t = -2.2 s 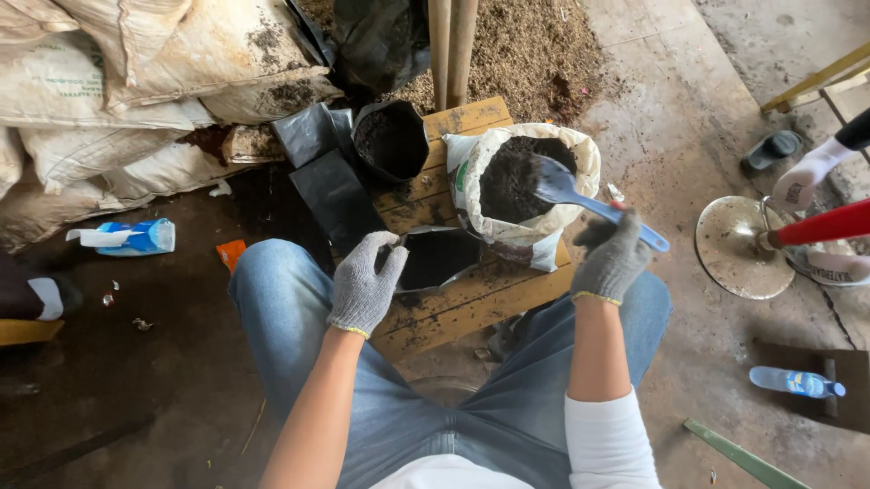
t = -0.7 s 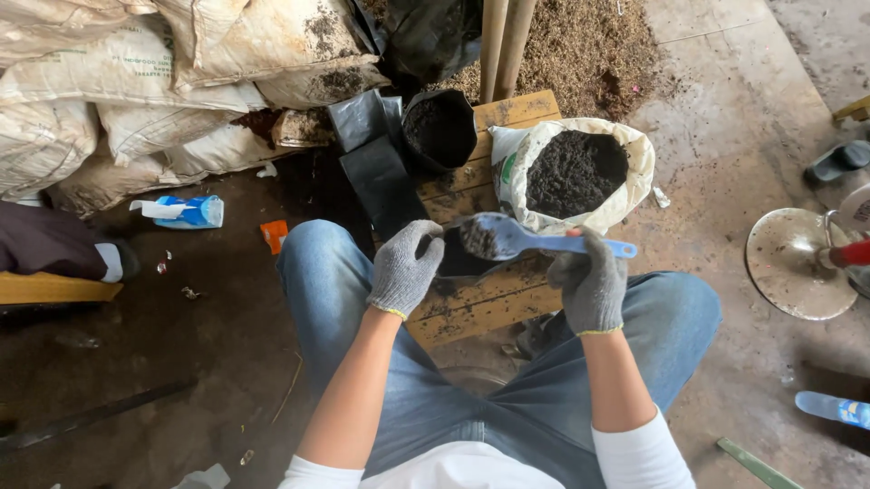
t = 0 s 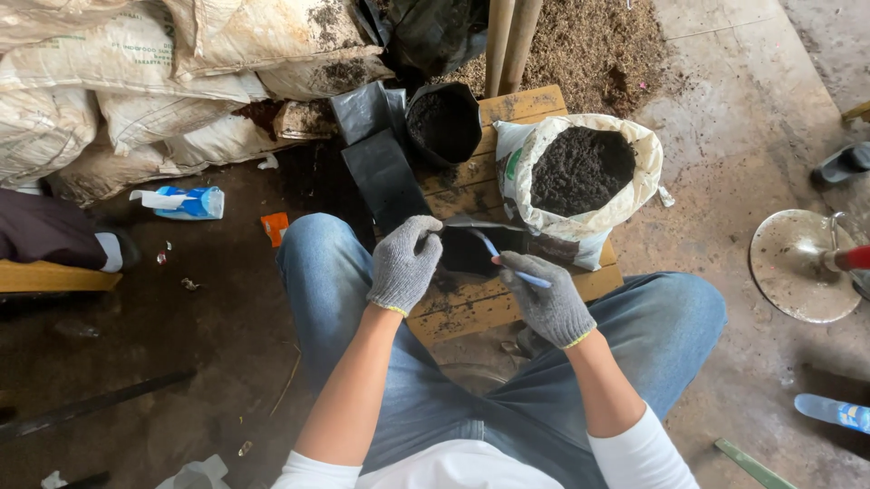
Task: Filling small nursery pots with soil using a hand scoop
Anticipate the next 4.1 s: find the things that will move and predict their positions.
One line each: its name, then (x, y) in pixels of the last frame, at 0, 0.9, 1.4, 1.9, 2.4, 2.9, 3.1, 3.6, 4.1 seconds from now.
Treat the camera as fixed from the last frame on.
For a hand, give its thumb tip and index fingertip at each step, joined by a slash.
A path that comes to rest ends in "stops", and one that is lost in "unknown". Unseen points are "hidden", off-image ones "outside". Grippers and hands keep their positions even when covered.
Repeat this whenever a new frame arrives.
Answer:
blue plastic scoop: (500, 258) (512, 254) (506, 245) (510, 244) (512, 248) (505, 258) (506, 256) (520, 262) (513, 253)
left hand: (437, 236)/(441, 227) (442, 234)/(435, 225) (444, 233)/(439, 229) (441, 232)/(438, 231) (441, 231)/(437, 231) (440, 228)/(433, 222) (447, 236)/(431, 218) (429, 234)/(428, 216) (433, 223)/(425, 212)
right hand: (501, 272)/(495, 258) (510, 256)/(513, 254) (508, 248)/(504, 244) (515, 245)/(509, 246) (518, 243)/(511, 247) (501, 256)/(502, 252) stops

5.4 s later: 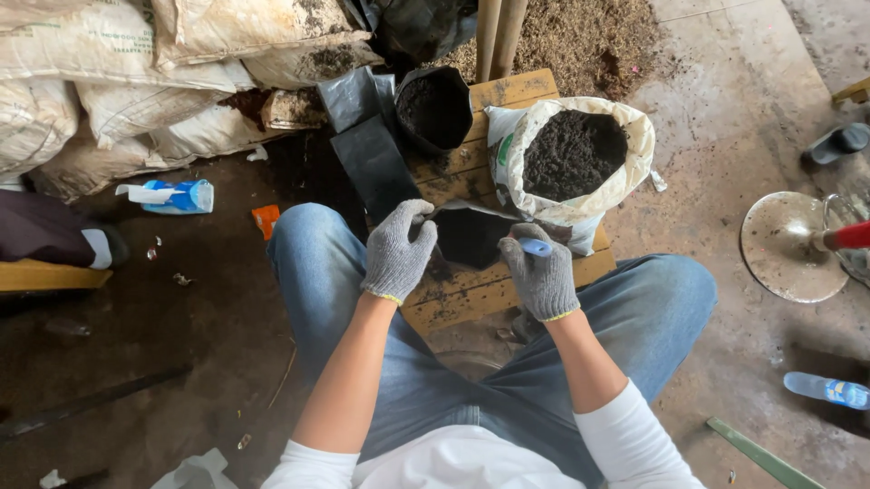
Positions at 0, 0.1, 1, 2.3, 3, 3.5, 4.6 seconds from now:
blue plastic scoop: (519, 244) (514, 245) (581, 226) (615, 199) (630, 200) (596, 205) (488, 246)
right hand: (498, 242)/(507, 233) (494, 239)/(503, 230) (642, 216)/(620, 230) (631, 208)/(613, 203) (668, 207)/(649, 202) (665, 212)/(631, 210) (488, 250)/(480, 241)

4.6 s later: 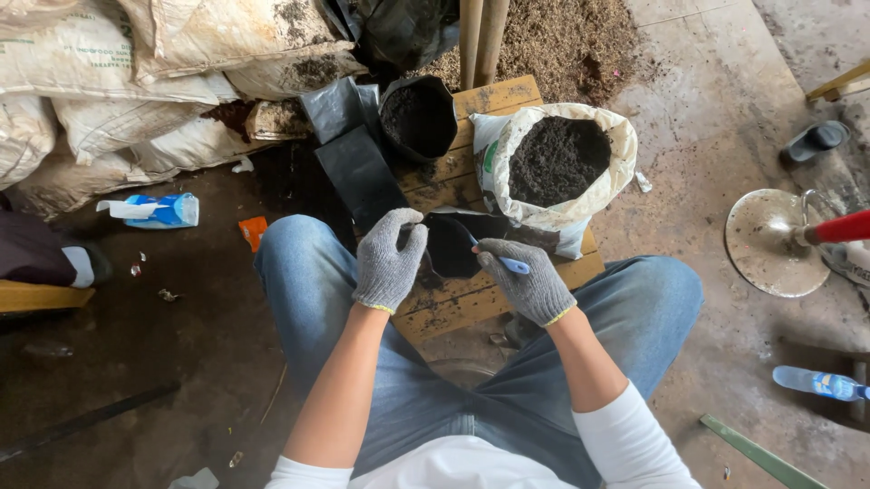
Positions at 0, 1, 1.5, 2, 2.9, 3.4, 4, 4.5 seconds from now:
right hand: (482, 254)/(473, 246) (486, 260)/(480, 251) (485, 256)/(480, 247) (478, 262)/(473, 254) (484, 261)/(473, 249) (496, 252)/(495, 243) (511, 237)/(504, 245) (507, 239)/(503, 246)

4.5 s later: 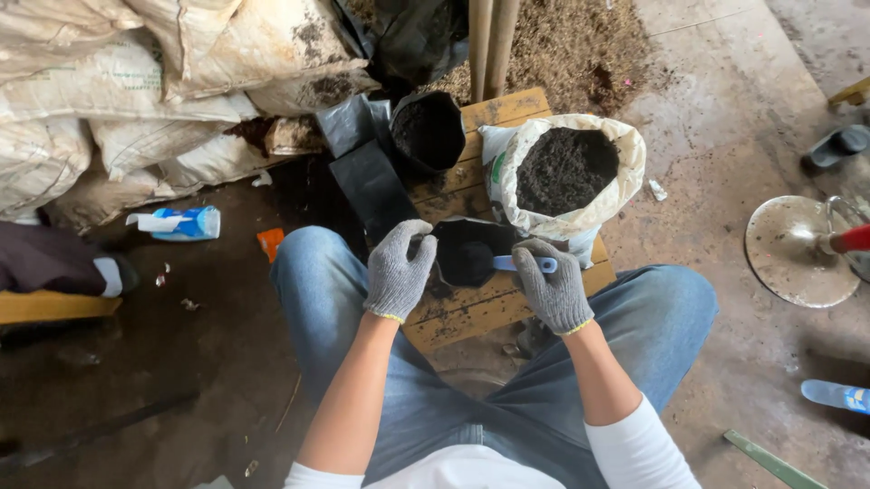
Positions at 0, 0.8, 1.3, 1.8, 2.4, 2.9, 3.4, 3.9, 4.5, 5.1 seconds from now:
blue plastic scoop: (503, 262) (504, 254) (503, 252) (503, 254) (503, 256) (630, 223) (573, 222) (633, 213) (613, 205) (571, 208)
right hand: (518, 251)/(514, 258) (521, 243)/(511, 250) (519, 244)/(509, 249) (515, 246)/(507, 249) (511, 250)/(501, 249) (691, 241)/(638, 230) (619, 222)/(576, 217) (662, 230)/(635, 214) (605, 221)/(600, 200) (575, 235)/(560, 209)

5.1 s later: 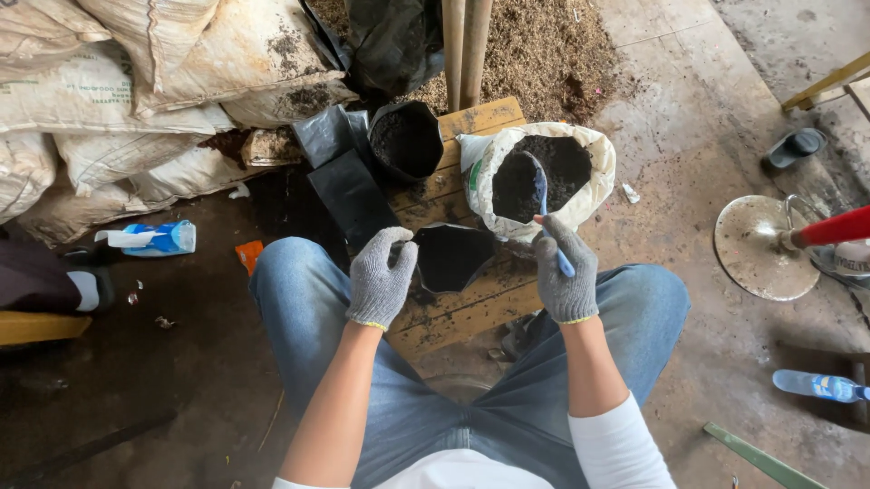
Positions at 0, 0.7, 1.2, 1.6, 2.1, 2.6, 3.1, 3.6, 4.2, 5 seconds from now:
blue plastic scoop: (545, 213) (597, 219) (552, 222) (575, 220) (497, 262) (469, 264) (543, 247) (609, 198) (595, 208) (601, 198)
right hand: (550, 239)/(534, 215) (640, 231)/(599, 217) (602, 220)/(561, 217) (652, 230)/(604, 221) (520, 252)/(494, 260) (477, 278)/(466, 268) (608, 234)/(565, 242) (649, 183)/(606, 196) (632, 194)/(595, 210) (620, 193)/(594, 202)

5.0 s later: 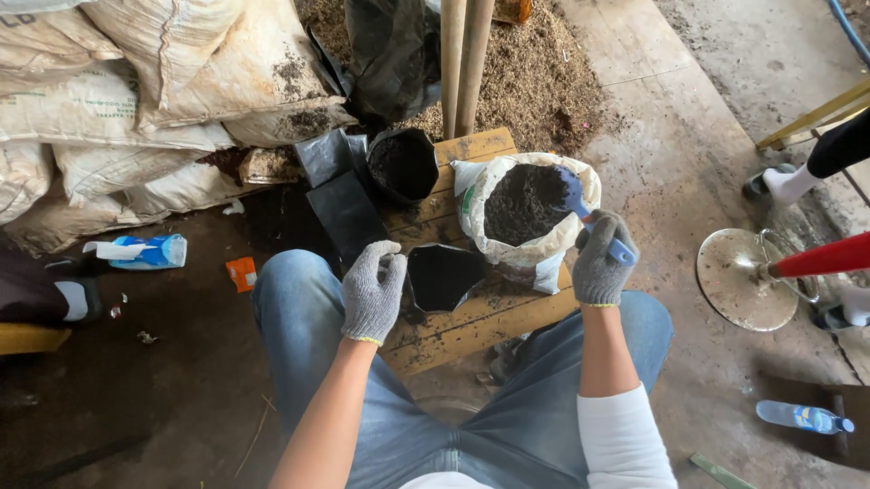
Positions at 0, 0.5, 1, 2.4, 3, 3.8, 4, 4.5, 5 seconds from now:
blue plastic scoop: (590, 217) (591, 217) (595, 221) (466, 284) (464, 281) (476, 281) (472, 292) (471, 277) (477, 278)
left hand: (401, 256)/(399, 247) (402, 255)/(398, 246) (395, 254)/(391, 245) (394, 255)/(390, 247) (401, 256)/(395, 247) (410, 263)/(406, 248) (412, 263)/(406, 249) stops
right hand: (607, 212)/(583, 220) (606, 208)/(582, 219) (638, 218)/(605, 220) (467, 294)/(457, 287) (463, 302)/(457, 287) (485, 278)/(483, 272) (473, 293)/(478, 281) (474, 279)/(479, 273) (485, 278)/(486, 282)

